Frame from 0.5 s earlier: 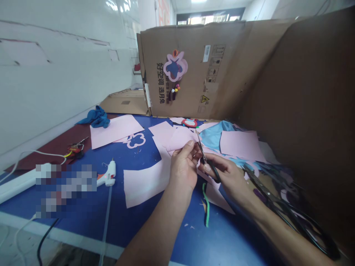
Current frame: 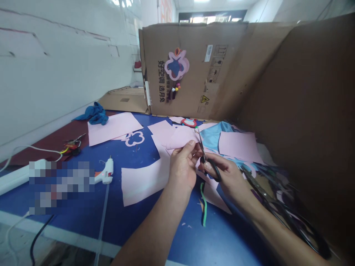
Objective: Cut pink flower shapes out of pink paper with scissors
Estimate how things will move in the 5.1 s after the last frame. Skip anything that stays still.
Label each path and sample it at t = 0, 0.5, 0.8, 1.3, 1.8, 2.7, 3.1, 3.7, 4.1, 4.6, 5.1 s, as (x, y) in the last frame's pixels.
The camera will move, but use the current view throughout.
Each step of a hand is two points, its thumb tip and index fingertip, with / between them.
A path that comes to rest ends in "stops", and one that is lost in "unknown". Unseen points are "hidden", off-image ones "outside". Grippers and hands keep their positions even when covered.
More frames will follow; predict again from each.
small black-handled scissors: (204, 157) (203, 156) (203, 156) (203, 156) (203, 157) (203, 157) (203, 158) (203, 159) (200, 164) (206, 170) (206, 174)
folded pink paper piece: (182, 138) (182, 138) (181, 138) (181, 138) (180, 137) (180, 137) (179, 136) (179, 134) (178, 134) (174, 133) (187, 138)
left hand: (195, 141)/(194, 143) (197, 141)/(194, 143) (196, 141)/(194, 144) (196, 141)/(194, 143) (196, 141)/(192, 141) (195, 141)/(192, 141) (194, 142)/(192, 142) (194, 142)/(192, 142) (190, 140)/(187, 141) (185, 139)/(181, 139) (197, 144)/(193, 143)
right hand: (201, 164)/(195, 153) (199, 164)/(195, 153) (199, 164)/(196, 153) (199, 164)/(195, 156) (199, 163)/(195, 156) (198, 165)/(195, 155) (198, 165)/(194, 155) (198, 164)/(193, 157) (196, 173)/(190, 160) (213, 177)/(208, 172) (212, 182)/(207, 179)

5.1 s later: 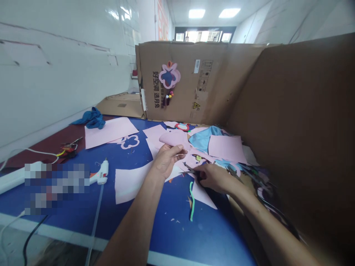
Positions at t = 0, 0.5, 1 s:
folded pink paper piece: (175, 140) (185, 146) (193, 152)
left hand: (184, 145)/(181, 145) (194, 154)/(193, 151) (200, 163)/(201, 159)
right hand: (200, 181)/(196, 179) (203, 152)/(201, 147) (203, 154)/(204, 150)

